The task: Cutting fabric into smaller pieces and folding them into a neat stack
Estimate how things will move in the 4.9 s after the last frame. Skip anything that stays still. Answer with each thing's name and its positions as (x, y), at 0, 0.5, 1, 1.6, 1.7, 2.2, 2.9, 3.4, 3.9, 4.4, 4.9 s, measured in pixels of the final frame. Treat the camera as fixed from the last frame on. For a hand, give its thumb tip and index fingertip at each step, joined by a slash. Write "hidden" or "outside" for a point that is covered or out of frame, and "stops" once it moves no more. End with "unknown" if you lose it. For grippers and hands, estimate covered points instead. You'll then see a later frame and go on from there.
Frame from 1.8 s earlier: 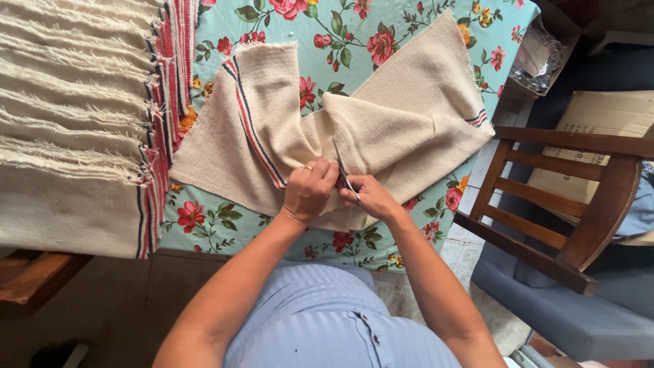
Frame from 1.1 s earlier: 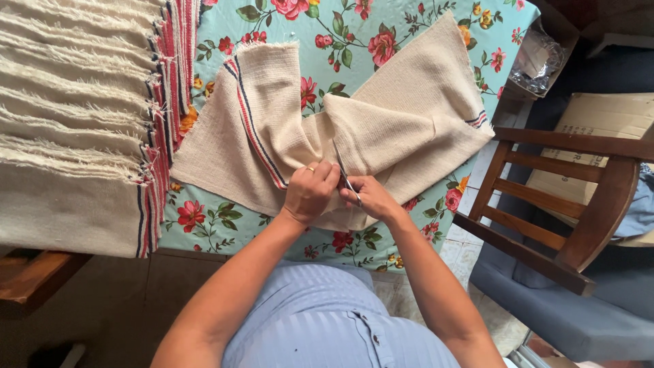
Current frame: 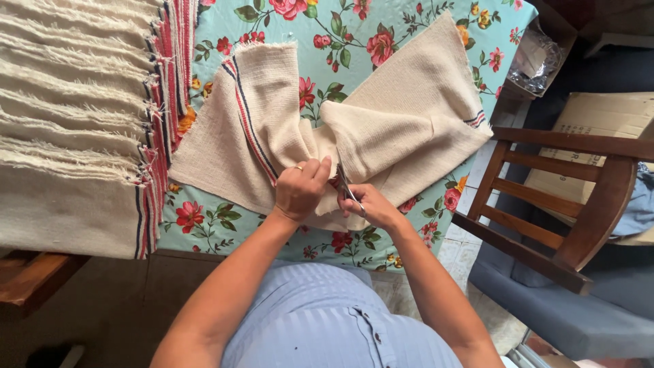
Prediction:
metal scissors: (344, 182) (345, 187) (345, 185) (346, 184) (347, 185) (346, 184) (349, 187) (363, 195) (370, 159) (344, 187) (332, 175)
cream striped cloth piece: (255, 138) (254, 138) (255, 138) (255, 139) (256, 139) (256, 138) (255, 136) (246, 146) (241, 154) stops
left hand: (322, 167)/(327, 159) (326, 164)/(325, 166) (331, 169)/(330, 173) (333, 170)/(331, 174) (331, 169)/(329, 173) (334, 174)/(332, 176) (326, 171)/(325, 164) (315, 176)/(281, 146) (319, 178)/(294, 140) (316, 162)/(314, 166) (320, 166)/(318, 166)
right hand: (339, 204)/(341, 208) (343, 204)/(347, 215) (338, 199)/(342, 210) (342, 199)/(341, 210) (348, 197)/(345, 214) (341, 199)/(341, 209) (340, 205)/(349, 211) (355, 215)/(364, 214) (348, 166)/(369, 135) (343, 203)/(349, 215) (325, 189)/(332, 203)

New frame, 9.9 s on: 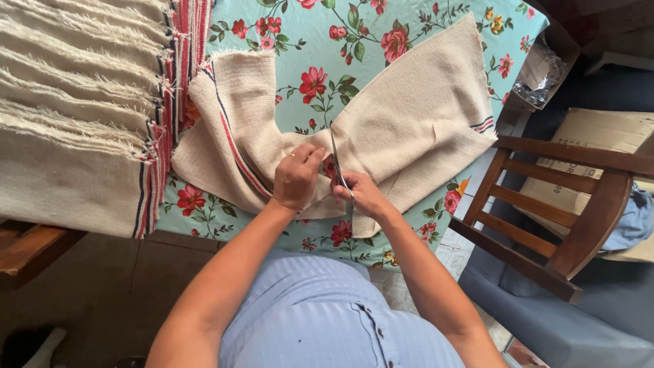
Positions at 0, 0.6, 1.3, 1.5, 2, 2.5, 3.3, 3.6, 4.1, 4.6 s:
metal scissors: (337, 167) (334, 166) (333, 166) (332, 165) (331, 165) (329, 160) stops
left hand: (320, 154)/(323, 151) (321, 153)/(322, 153) (319, 153)/(320, 151) (320, 155)/(321, 153) (317, 152)/(317, 154) (316, 152)/(316, 156) (313, 157)/(313, 159) stops
right hand: (329, 189)/(334, 195) (328, 187)/(339, 191) (326, 190)/(337, 192) (325, 188)/(337, 190) (325, 189)/(335, 190) (325, 181)/(334, 186) (321, 177)/(332, 182) (321, 179)/(333, 183) (317, 174)/(326, 178) (317, 174)/(327, 178)

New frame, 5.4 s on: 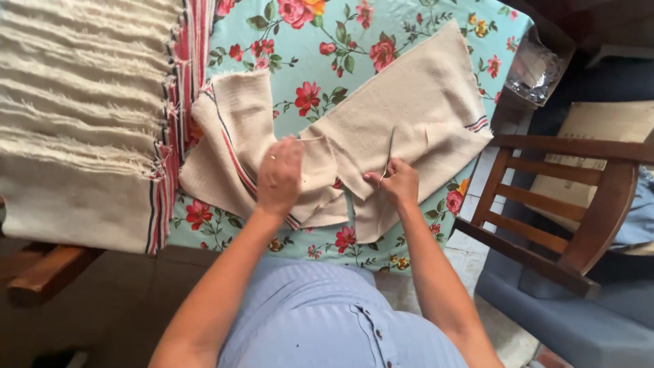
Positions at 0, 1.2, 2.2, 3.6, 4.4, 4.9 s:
cream striped cloth piece: (250, 155) (513, 126) (364, 172) (355, 139) (355, 140) (350, 146)
left hand: (305, 157)/(304, 145) (371, 26)/(352, 12) (278, 209)/(291, 181) (285, 92)/(279, 95) (315, 167)/(313, 142) (324, 190)/(315, 157)
right hand: (365, 178)/(392, 179) outside (439, 223)/(430, 214) (433, 113)/(438, 120) (387, 168)/(402, 144) (412, 174)/(427, 172)

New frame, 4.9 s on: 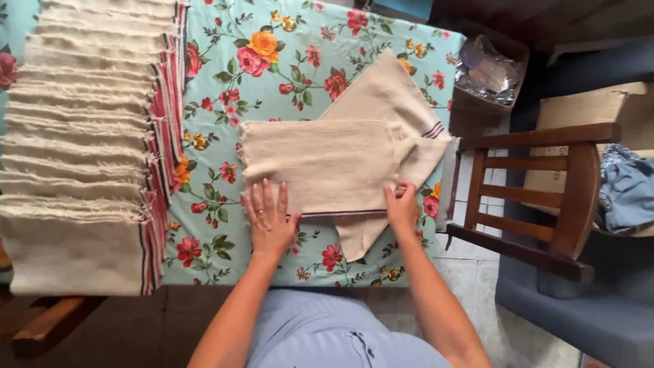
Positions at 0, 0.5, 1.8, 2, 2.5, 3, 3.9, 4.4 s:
cream striped cloth piece: (320, 169) (322, 173) (276, 168) (278, 167) (272, 161) (321, 220) (130, 276) (51, 262)
left hand: (301, 212)/(284, 183) (314, 205)/(287, 172) (264, 186)/(255, 161) (269, 193)/(234, 182) (285, 191)/(269, 173) (279, 215)/(276, 192) (82, 255)/(88, 229) (17, 245)/(5, 223)
right hand: (385, 186)/(400, 183) (382, 182)/(389, 165) (281, 206)/(285, 171) (282, 212)/(288, 175) (291, 203)/(279, 165) (377, 190)/(354, 191) (217, 242)/(213, 237) (118, 255)/(134, 227)

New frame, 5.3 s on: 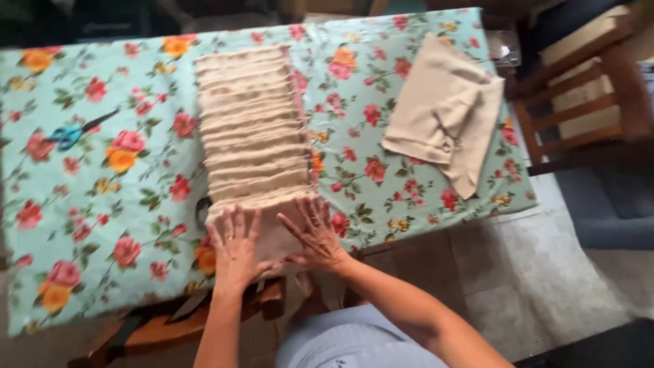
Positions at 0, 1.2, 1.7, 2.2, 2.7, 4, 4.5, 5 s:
metal scissors: (445, 131) (439, 148) (474, 138) (481, 135) hidden hidden hidden hidden
cream striped cloth piece: (271, 233) (285, 236) stops
cream striped cloth piece: (447, 112) (466, 99) (418, 117) (413, 123) (419, 128) (428, 129) (414, 127) (402, 140)
left hand: (271, 269)/(260, 210) (415, 171)/(413, 149) (406, 182)/(382, 172) (393, 191)/(393, 175) (387, 182)/(387, 177) (340, 172)/(333, 170) (398, 177)/(376, 192) (382, 200)/(366, 204)
right hand: (280, 263)/(279, 216) (436, 166)/(440, 146) (471, 149)/(474, 143) (438, 171)/(441, 145) (473, 140)/(471, 140) (484, 151)/(485, 147) (481, 133)/(494, 115) (435, 96)/(435, 85)

